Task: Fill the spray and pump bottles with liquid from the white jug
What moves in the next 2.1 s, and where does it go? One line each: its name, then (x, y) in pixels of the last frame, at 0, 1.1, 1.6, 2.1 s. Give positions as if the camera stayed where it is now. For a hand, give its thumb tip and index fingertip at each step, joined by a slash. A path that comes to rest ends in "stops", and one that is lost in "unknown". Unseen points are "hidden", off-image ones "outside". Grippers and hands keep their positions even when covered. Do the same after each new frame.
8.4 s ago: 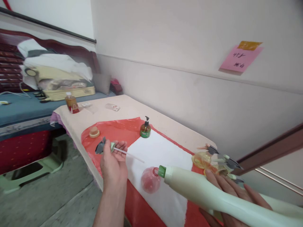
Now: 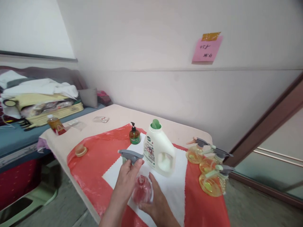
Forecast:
pink translucent spray bottle: (142, 191) (163, 197) (150, 185) (148, 184)
grey trigger spray head with tube: (131, 156) (141, 158) (128, 157) (125, 159)
left hand: (139, 158)/(141, 160) (149, 159)/(153, 165) (137, 155)/(138, 159) (134, 155)/(136, 158)
right hand: (141, 203)/(149, 173) (169, 182)/(158, 179) (169, 189)/(156, 178) (172, 186)/(151, 183)

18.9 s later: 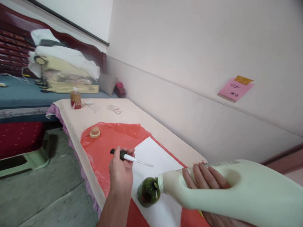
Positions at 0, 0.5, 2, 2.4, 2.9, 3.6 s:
white detergent jug: (231, 190) (232, 189) (223, 140) (173, 149) (170, 151) (170, 151)
dark green pump bottle: (149, 192) (149, 192) (149, 192) (149, 192) (149, 192) (156, 190)
black pump head with tube: (122, 154) (121, 155) (123, 155) (124, 154) (138, 155) (162, 168)
left hand: (120, 147)/(124, 150) (119, 147)/(123, 150) (121, 148)/(125, 150) (122, 147)/(126, 150) (138, 147)/(140, 151) (169, 165)/(165, 172)
right hand: (206, 189)/(183, 171) (204, 187)/(184, 170) (212, 143)/(221, 139) (173, 144)/(174, 143) (171, 191)/(177, 178) (154, 204)/(161, 180)

